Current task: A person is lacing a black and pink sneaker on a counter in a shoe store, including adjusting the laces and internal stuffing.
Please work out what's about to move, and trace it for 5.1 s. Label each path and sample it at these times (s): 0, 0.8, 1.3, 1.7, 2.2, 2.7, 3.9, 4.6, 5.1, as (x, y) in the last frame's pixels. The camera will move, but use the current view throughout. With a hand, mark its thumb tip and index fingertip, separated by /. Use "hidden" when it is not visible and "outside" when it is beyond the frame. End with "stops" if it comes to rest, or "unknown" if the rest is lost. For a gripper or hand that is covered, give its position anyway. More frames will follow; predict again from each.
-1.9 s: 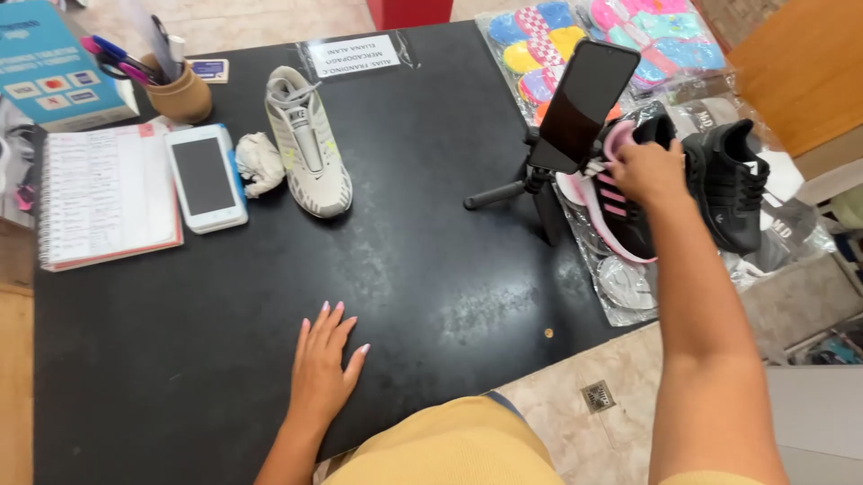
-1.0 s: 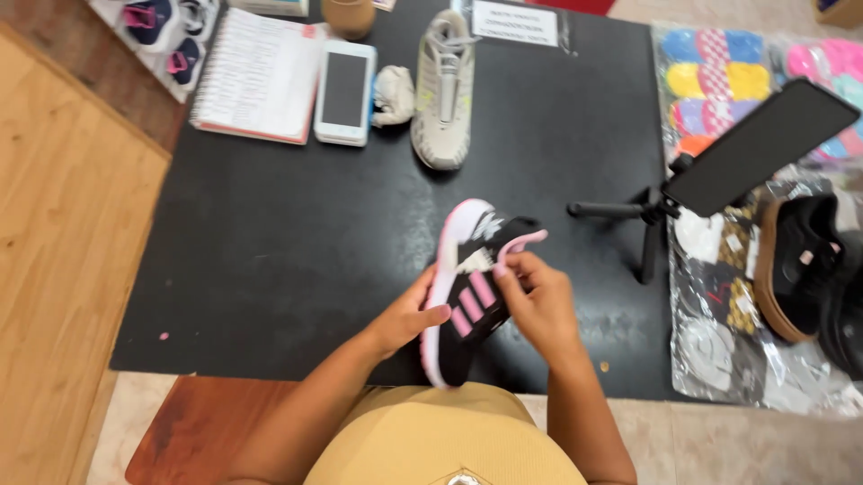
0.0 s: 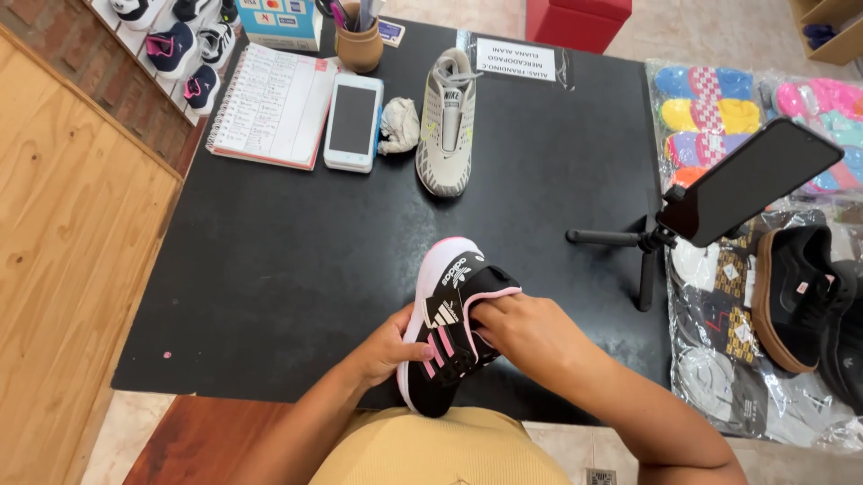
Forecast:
black shoelace: hidden hidden hidden (482, 333) (458, 320) (465, 330) (483, 330) (494, 364) (499, 365)
left hand: (435, 353)/(446, 310) (447, 347)/(455, 301) (454, 349)/(466, 302) (450, 337)/(459, 300) (430, 309)/(433, 283) (437, 327)/(442, 286) (434, 316)/(444, 287) (436, 345)/(447, 301) (450, 346)/(457, 301)
right hand: (482, 331)/(476, 319) (493, 333)/(474, 346) (508, 339)/(499, 348) (532, 334)/(511, 325) (527, 286)/(512, 289) (484, 292)/(466, 281) (514, 338)/(508, 337) (506, 328)/(480, 323) (510, 343)/(508, 349)

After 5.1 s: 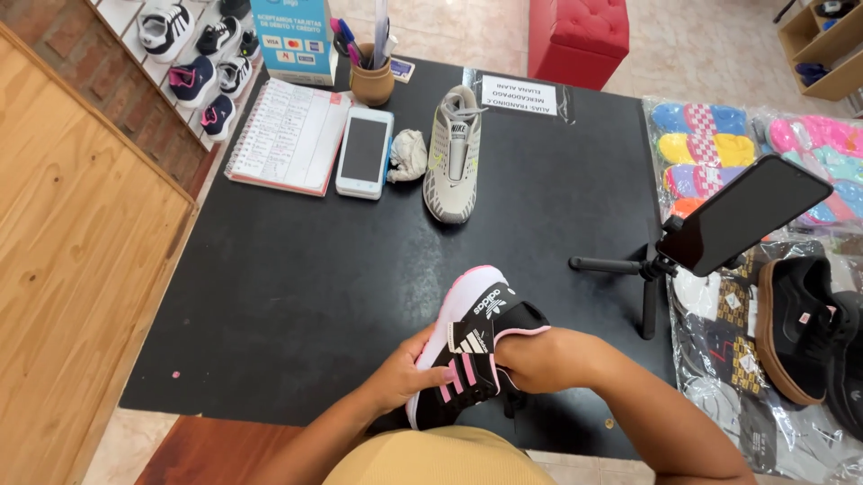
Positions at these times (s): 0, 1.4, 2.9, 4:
black and pink sneaker: (468, 345) (502, 368) (456, 338) (448, 333)
black shoelace: (504, 393) hidden (472, 338) (462, 335)
left hand: (456, 372)/(463, 327) (477, 375)/(492, 330) (440, 315)/(440, 305) (454, 331)/(459, 325)
right hand: (515, 371)/(513, 377) (529, 386)/(527, 393) (494, 342)/(488, 329) (469, 340)/(473, 333)

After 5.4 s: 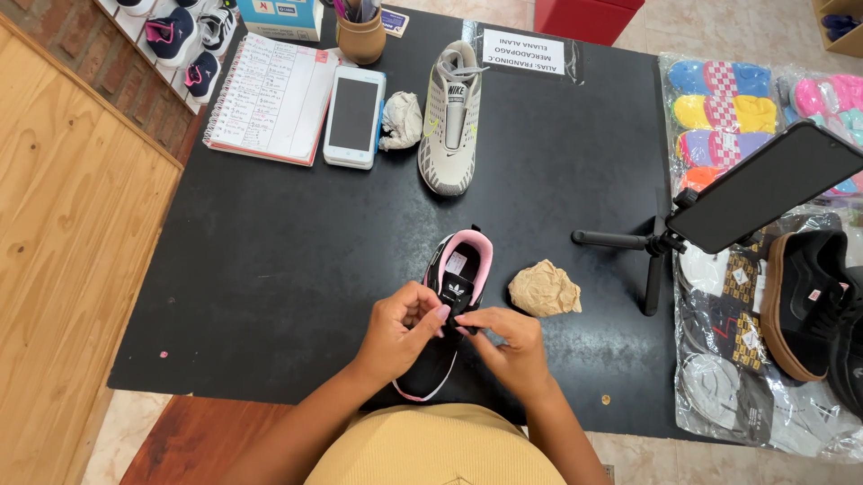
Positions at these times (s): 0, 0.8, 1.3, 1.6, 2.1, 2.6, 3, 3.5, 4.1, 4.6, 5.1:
black shoelace: (453, 325) (466, 318) (457, 320) (455, 322) (456, 321) (457, 315) (458, 318) (459, 321) (459, 329) (450, 323) (469, 342)
left hand: (446, 308)/(441, 311) (445, 308)/(445, 327) (450, 320)/(453, 325) (452, 322)/(452, 327) (452, 321)/(450, 326) (447, 318)/(446, 321) (450, 323)/(448, 327) (454, 324)/(452, 327) (442, 319)/(442, 326) (416, 309)/(418, 332) (473, 393)/(467, 394)
right hand: (460, 326)/(458, 323) (532, 297)/(518, 307) (460, 328)/(460, 303) (452, 331)/(456, 317) (457, 327)/(454, 315) (483, 312)/(471, 295) (469, 314)/(468, 311) (461, 327)/(464, 309) (503, 347)/(493, 363) (478, 354)/(490, 350) (454, 299)/(491, 322)

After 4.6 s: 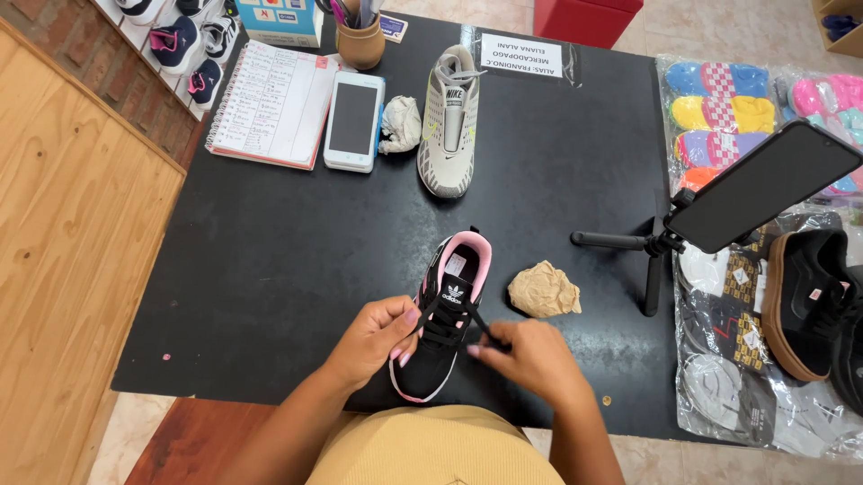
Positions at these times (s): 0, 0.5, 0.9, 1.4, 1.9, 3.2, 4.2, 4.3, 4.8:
black shoelace: (449, 323) (468, 341) (459, 296) (452, 320) (455, 314) (456, 307) (448, 321) stops
left hand: (416, 310)/(418, 332) (472, 391)/(466, 392) (426, 329)/(427, 329) (447, 291)/(420, 303) (469, 293)/(432, 302) (466, 293)/(435, 306) (457, 300)/(425, 314) (451, 300)/(416, 296) (439, 339)/(414, 347)
right hand: (478, 354)/(489, 350) (453, 300)/(490, 322) (504, 246)/(480, 236) (540, 239)/(549, 198) outside outside (280, 470)/(263, 466) (347, 401)/(343, 377) (432, 333)/(462, 286)

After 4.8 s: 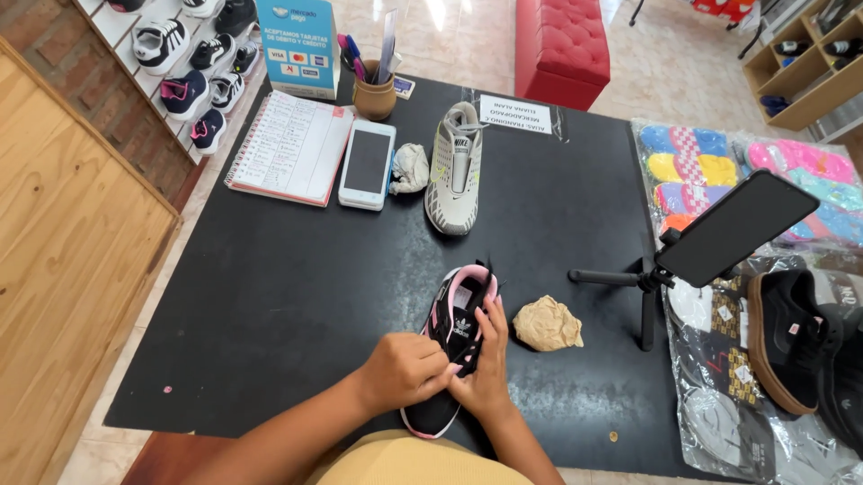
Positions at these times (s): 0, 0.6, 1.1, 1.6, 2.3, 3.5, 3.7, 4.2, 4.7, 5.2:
black shoelace: (458, 348) (459, 347) (455, 347) (432, 347) (467, 343) (482, 331) (483, 343) (491, 346) (486, 359) (455, 358)
left hand: (456, 364)/(431, 373) (448, 350)/(427, 363) (451, 326)/(429, 332) (380, 304)/(373, 321) (481, 343)/(474, 326) (496, 384)/(483, 376) (479, 391)/(463, 378) (490, 342)/(504, 319) (468, 340)/(480, 292) (427, 317)/(431, 305)
right hand: (447, 360)/(477, 312) (436, 356)/(497, 303) (436, 358)/(497, 302) (438, 359)/(495, 301) (465, 354)/(493, 314) (460, 362)/(490, 313) (479, 346)/(483, 321) (500, 345)/(498, 340) (521, 385)/(510, 383) (479, 340)/(487, 343)

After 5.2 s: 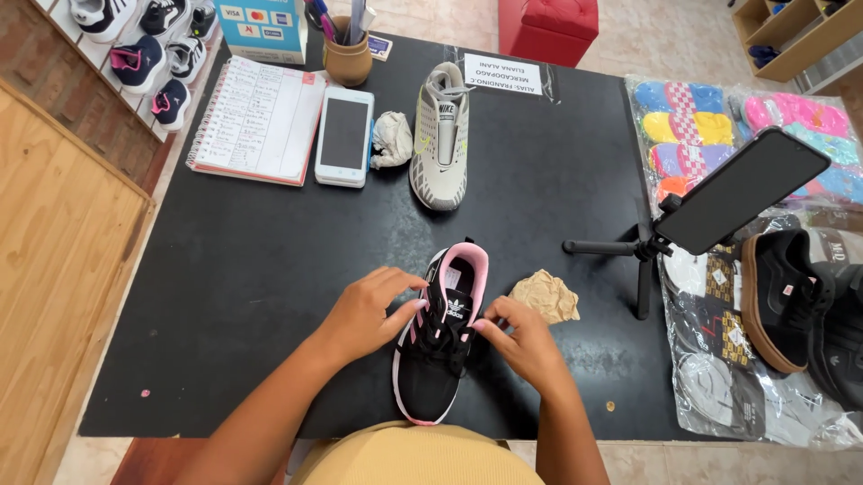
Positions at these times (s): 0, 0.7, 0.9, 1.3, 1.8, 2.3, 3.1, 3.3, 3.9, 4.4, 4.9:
black shoelace: (452, 342) (449, 347) (451, 352) (451, 359) (466, 286) (458, 312) (457, 323) stops
left hand: (420, 303)/(423, 289) (427, 354)/(411, 347) (422, 350)/(409, 350) (444, 413)/(413, 414) (431, 350)/(435, 331) (451, 338)/(443, 329) (449, 335)/(435, 336) (448, 325)/(433, 338) (453, 345)/(435, 331) (451, 334)/(430, 328) (457, 339)/(439, 327)
right hand: (475, 322)/(484, 325) (478, 372)/(481, 361) (467, 397)/(489, 395) (461, 398)/(465, 402) (510, 240)/(487, 209) (469, 328)/(498, 254) (434, 357)/(470, 302) (435, 355)/(469, 301) (438, 349)/(468, 295) (441, 346)/(472, 292) (446, 340)/(471, 293)

